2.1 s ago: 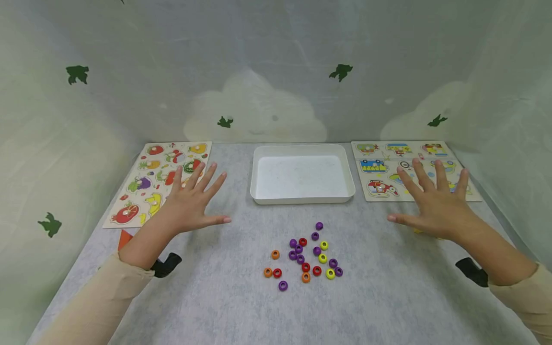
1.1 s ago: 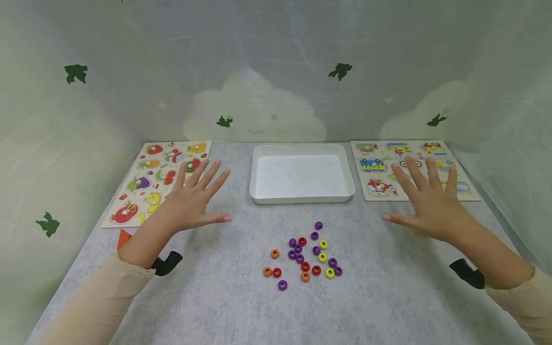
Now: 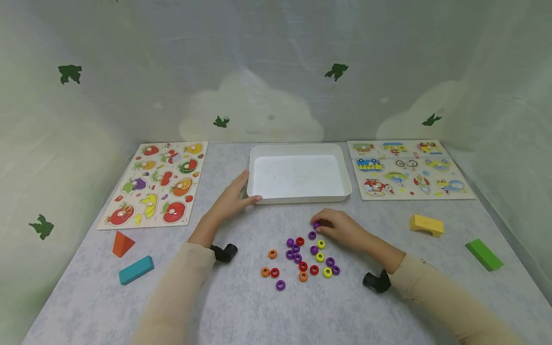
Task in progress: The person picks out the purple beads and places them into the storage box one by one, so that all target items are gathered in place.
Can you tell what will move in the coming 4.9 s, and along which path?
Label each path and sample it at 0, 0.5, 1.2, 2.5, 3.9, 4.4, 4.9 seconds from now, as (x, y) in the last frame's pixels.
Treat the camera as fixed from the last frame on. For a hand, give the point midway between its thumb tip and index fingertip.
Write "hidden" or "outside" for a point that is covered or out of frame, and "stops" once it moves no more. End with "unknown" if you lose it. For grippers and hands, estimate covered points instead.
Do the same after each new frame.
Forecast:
purple bead: (317, 226) (314, 182) (315, 181) hidden (319, 184) stops
purple bead: (312, 235) (312, 235) (312, 235) (312, 195) stops
purple bead: (314, 250) (314, 250) (314, 250) (314, 250) (314, 250) (314, 249) (318, 192)
right hand: (305, 225) (305, 185) (303, 180) (303, 196) (302, 219) (302, 248) (309, 193)

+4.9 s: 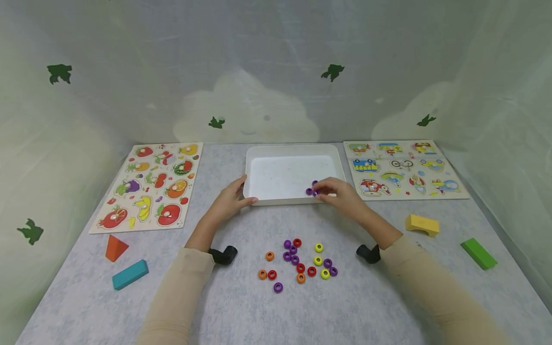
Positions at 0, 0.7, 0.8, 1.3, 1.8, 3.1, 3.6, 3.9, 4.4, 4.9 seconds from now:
purple bead: (315, 193) (313, 181) stops
purple bead: (287, 244) (287, 244) (287, 244) (287, 244) (287, 243) (313, 186) (319, 187) stops
purple bead: (293, 250) (293, 250) (293, 250) (293, 250) (293, 250) (293, 250) (293, 250) (293, 250) (293, 225) (311, 182)
right hand: (306, 194) (307, 185) (306, 185) (286, 221) (276, 244) (303, 183) (288, 220) (284, 248) (285, 225) (301, 183)

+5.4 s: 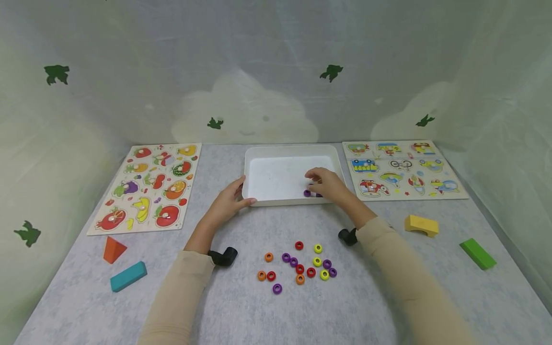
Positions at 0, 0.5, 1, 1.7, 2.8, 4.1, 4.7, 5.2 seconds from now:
purple bead: (285, 258) (285, 258) (286, 257) (302, 186) stops
purple bead: (293, 263) (293, 263) (293, 263) (293, 263) (293, 263) (308, 182) (310, 185) (311, 187)
right hand: (298, 183) (277, 231) (273, 258) (292, 188) (290, 213) (298, 183) (299, 184) (307, 196)

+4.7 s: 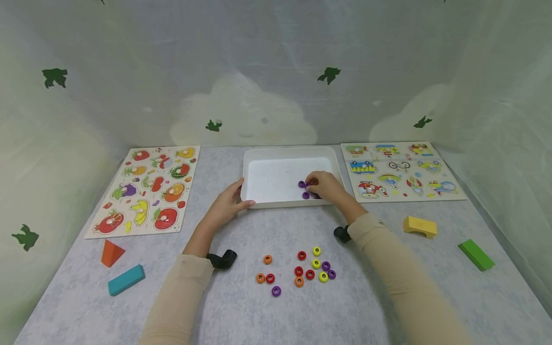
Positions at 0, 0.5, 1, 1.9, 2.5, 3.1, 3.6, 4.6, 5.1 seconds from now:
purple bead: (326, 266) (326, 266) (326, 266) (309, 187) (308, 185) (307, 189) stops
purple bead: (331, 275) (331, 275) (331, 275) (331, 275) (331, 275) (331, 275) (331, 276) (307, 185) (307, 183)
right hand: (298, 185) (305, 198) (315, 259) (303, 189) (302, 187) (317, 234) (319, 277) (299, 186) (297, 185)

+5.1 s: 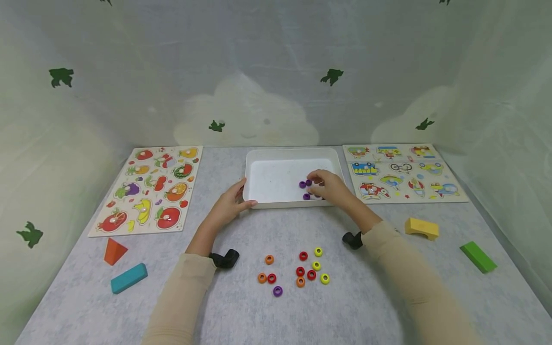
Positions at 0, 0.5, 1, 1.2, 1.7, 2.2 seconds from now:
purple bead: (278, 291) (278, 291) (278, 291) (278, 292) (289, 211) (307, 187)
right hand: (299, 186) (279, 245) (269, 293) (268, 293) (282, 213) (298, 187)

